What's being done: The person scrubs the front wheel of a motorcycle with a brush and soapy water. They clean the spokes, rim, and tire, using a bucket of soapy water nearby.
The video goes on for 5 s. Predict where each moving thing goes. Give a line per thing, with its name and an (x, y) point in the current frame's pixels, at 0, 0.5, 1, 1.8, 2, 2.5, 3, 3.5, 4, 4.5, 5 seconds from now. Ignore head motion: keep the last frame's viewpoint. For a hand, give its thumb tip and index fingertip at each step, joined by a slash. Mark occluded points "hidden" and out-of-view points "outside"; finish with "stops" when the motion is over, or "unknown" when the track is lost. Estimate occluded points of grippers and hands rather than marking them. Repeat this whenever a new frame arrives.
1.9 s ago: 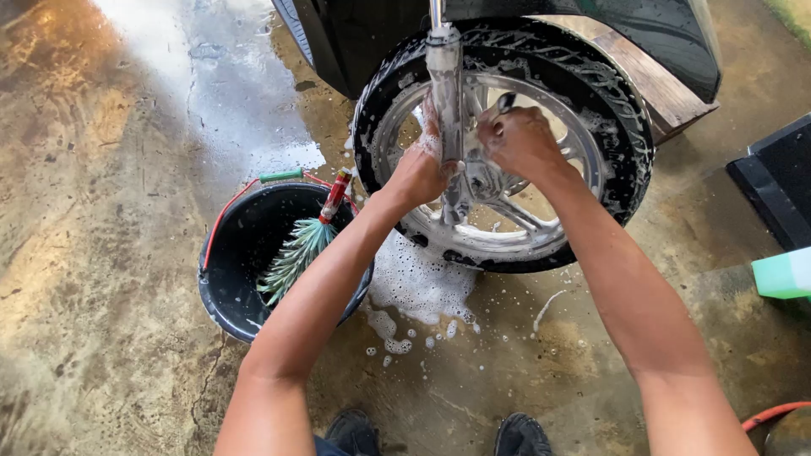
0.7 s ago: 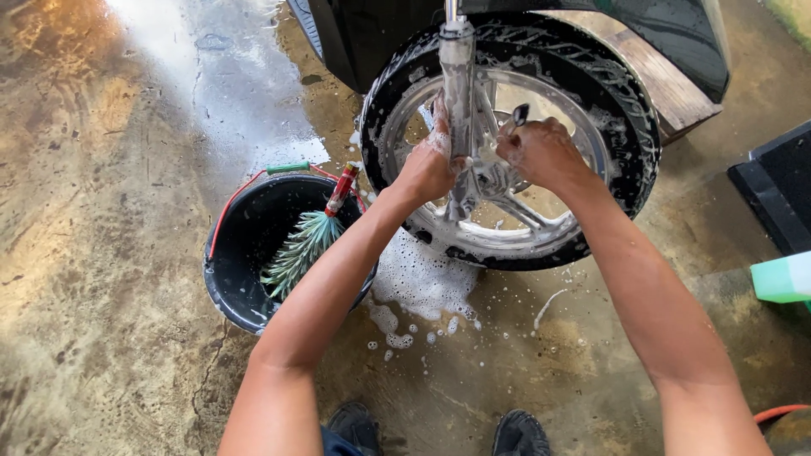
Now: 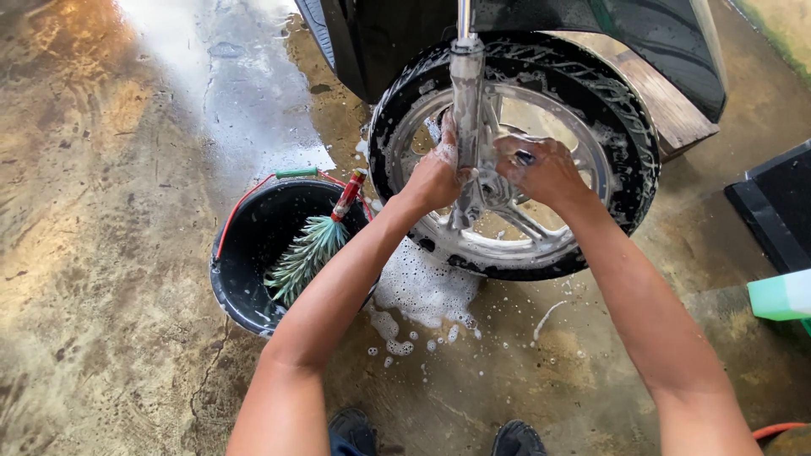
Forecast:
small wooden paintbrush with black-tipped handle: (512, 155) (518, 133) (525, 129) (521, 160) (510, 165) (517, 163) (520, 155) (538, 174) (527, 171) (532, 171) (528, 176)
left hand: (474, 169)/(450, 112) (476, 174)/(453, 119) (479, 156)/(461, 103) (475, 166)/(443, 133) (468, 173)/(442, 142) (474, 151)/(452, 133) (479, 179)/(460, 133) (478, 181)/(457, 143) (469, 193)/(444, 165) (468, 195)/(439, 161) (470, 145)/(433, 113)
right hand: (492, 153)/(505, 147) (496, 130)/(498, 120) (505, 123)/(502, 111) (512, 164)/(509, 152) (500, 153)/(503, 151) (491, 170)/(526, 170) (494, 162)/(514, 174) (523, 173)/(520, 174) (511, 175)/(523, 192) (517, 177)/(523, 197) (515, 191)/(526, 201)

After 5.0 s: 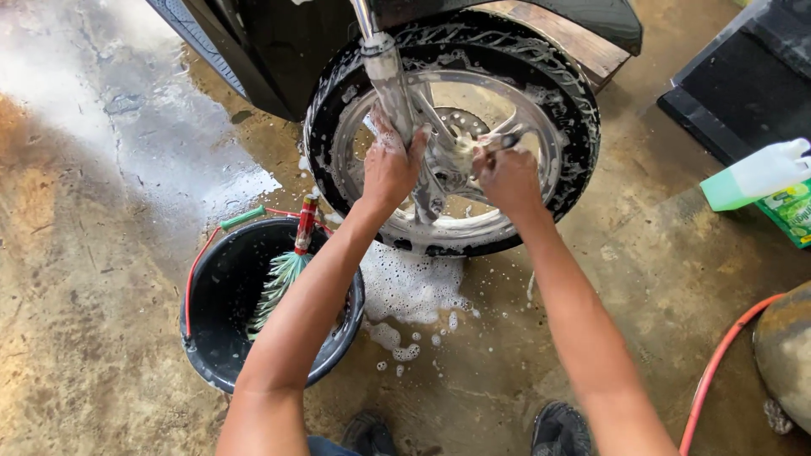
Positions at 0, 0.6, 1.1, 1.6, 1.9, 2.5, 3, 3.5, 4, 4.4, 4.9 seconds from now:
small wooden paintbrush with black-tipped handle: (488, 146) (522, 166) (506, 177) (490, 182) (512, 177) (509, 186) (527, 171) (524, 168) (524, 178) (501, 187) (514, 170)
left hand: (430, 133)/(382, 110) (440, 145)/(389, 131) (419, 167)/(403, 170) (439, 224)/(444, 171) (431, 204)/(444, 178) (429, 194)/(444, 181) stops
right hand: (481, 164)/(493, 170) (508, 156)/(510, 151) (496, 181)/(489, 176) (475, 181)/(476, 165) (501, 168)/(497, 164) (497, 179)/(501, 177) (513, 168)/(511, 169) (513, 158)/(519, 147) (502, 160)/(499, 160) (488, 185)/(481, 172) (495, 174)/(497, 162)

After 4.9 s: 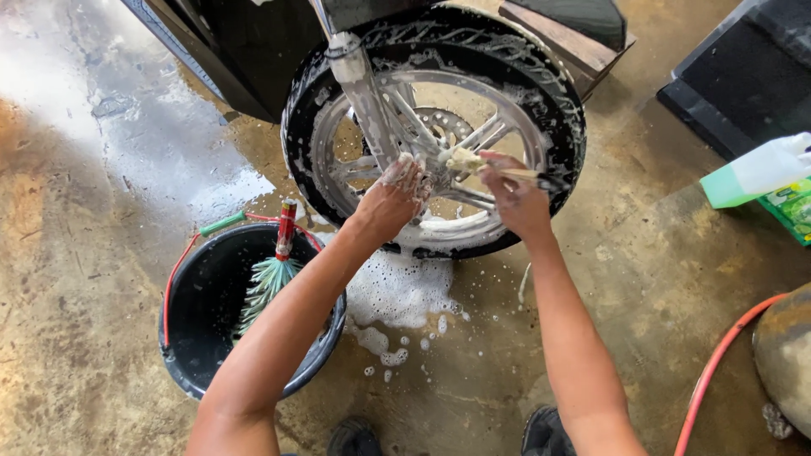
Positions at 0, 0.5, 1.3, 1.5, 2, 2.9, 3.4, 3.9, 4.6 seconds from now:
small wooden paintbrush with black-tipped handle: (497, 170) (482, 181) (505, 166) (473, 190) (492, 173) (482, 196) (474, 181) (460, 205) (471, 209)
right hand: (477, 174)/(479, 161) (466, 179)/(465, 165) (484, 162)/(484, 150) (454, 192)/(454, 185) (476, 168)/(476, 155) (459, 186)/(459, 181) (450, 181)/(459, 202) (438, 215)/(444, 201) (458, 199)/(457, 198)

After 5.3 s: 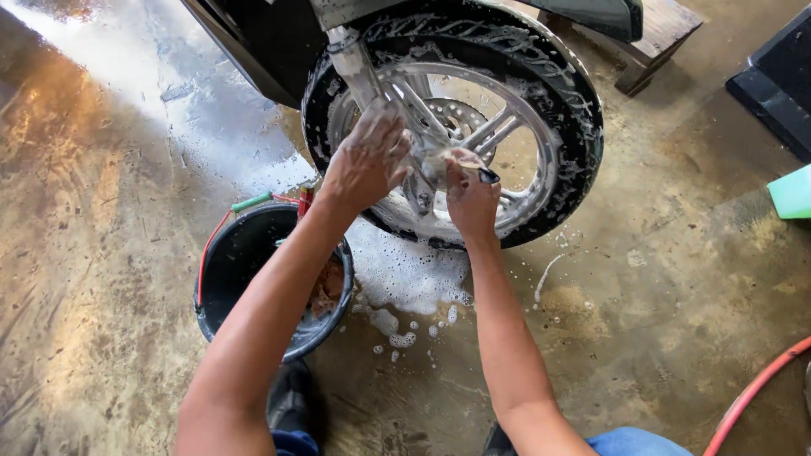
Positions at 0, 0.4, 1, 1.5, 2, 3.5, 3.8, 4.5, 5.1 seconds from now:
small wooden paintbrush with black-tipped handle: (465, 167) (482, 156) (462, 183) (456, 170) (486, 168) (481, 214) (475, 227) (467, 229) (499, 224)
left hand: (412, 169)/(406, 135) (389, 125)/(344, 89) (380, 106)/(380, 86) (366, 105)/(353, 136) (402, 174)/(402, 174) (424, 199)/(437, 168) (420, 200)/(434, 168) (418, 202)/(433, 174) (420, 195)/(432, 171)
right hand: (451, 160)/(452, 152) (463, 143)/(456, 147) (450, 159)/(461, 150) (443, 149)/(451, 155) (481, 144)/(487, 124) (467, 201)/(469, 193) (463, 203)/(468, 196) (450, 204)/(460, 195) (496, 215)/(502, 210)

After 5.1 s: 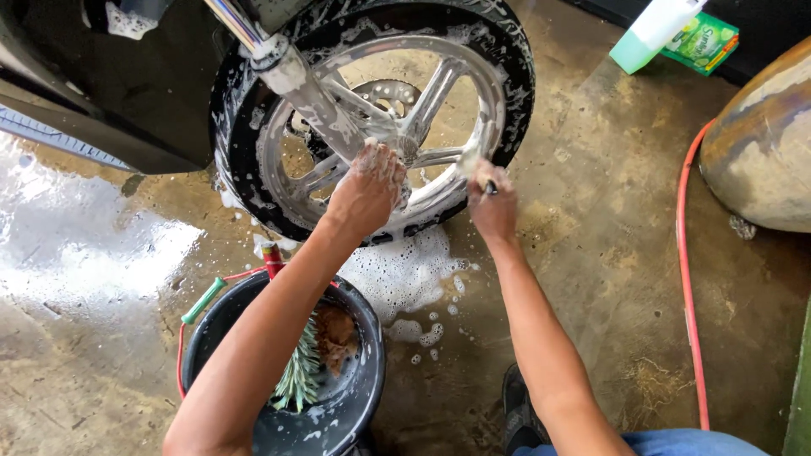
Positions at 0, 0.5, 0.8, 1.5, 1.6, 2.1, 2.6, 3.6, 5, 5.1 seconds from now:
small wooden paintbrush with black-tipped handle: (479, 176) (492, 165) (489, 152) (488, 155) (462, 173) (473, 153) (475, 129) (475, 133) (427, 133) (436, 134)
left hand: (400, 189)/(398, 163) (401, 191)/(401, 165) (398, 194)/(404, 174) (402, 197)/(411, 179) (399, 196)/(413, 178) (383, 169)/(380, 151) (395, 182)/(385, 160) (391, 187)/(381, 166) (382, 202)/(383, 160) (392, 200)/(377, 153)
right hand: (473, 170)/(474, 165) (484, 159)/(486, 149) (480, 149)/(483, 133) (475, 153)/(483, 152) (454, 172)/(463, 182) (466, 156)/(474, 146) (481, 152)/(481, 119) (464, 144)/(468, 103) (411, 141)/(407, 129) (426, 132)/(424, 122)

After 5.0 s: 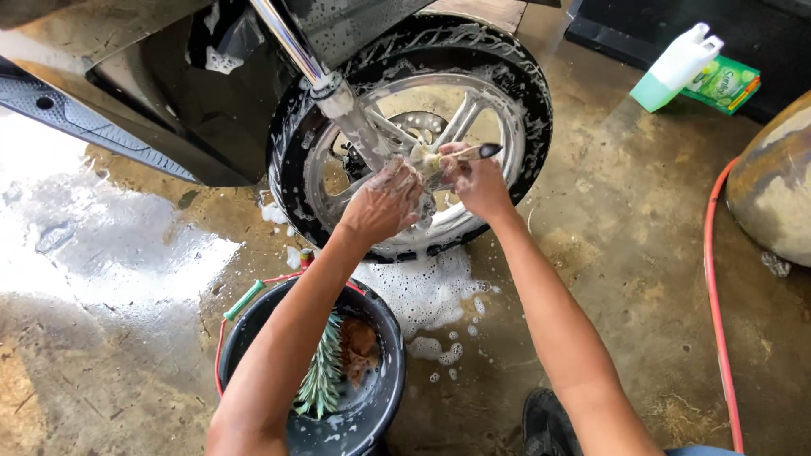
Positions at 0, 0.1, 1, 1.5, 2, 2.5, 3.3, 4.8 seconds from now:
small wooden paintbrush with black-tipped handle: (459, 156) (466, 156) (457, 167) (436, 142) (420, 141) (427, 133) (474, 126) (495, 153)
left hand: (414, 218)/(417, 180) (423, 216)/(412, 173) (383, 153)/(331, 118) (382, 134)/(315, 104) (392, 141)/(321, 105) (393, 144)/(325, 107) (389, 145)/(322, 111) (385, 148)/(323, 117)
right hand: (443, 163)/(440, 152) (458, 155)/(456, 146) (444, 167)/(445, 173) (421, 136)/(422, 123) (393, 139)/(392, 127) (402, 131)/(406, 108) (462, 116)/(456, 106) (468, 151)/(474, 143)

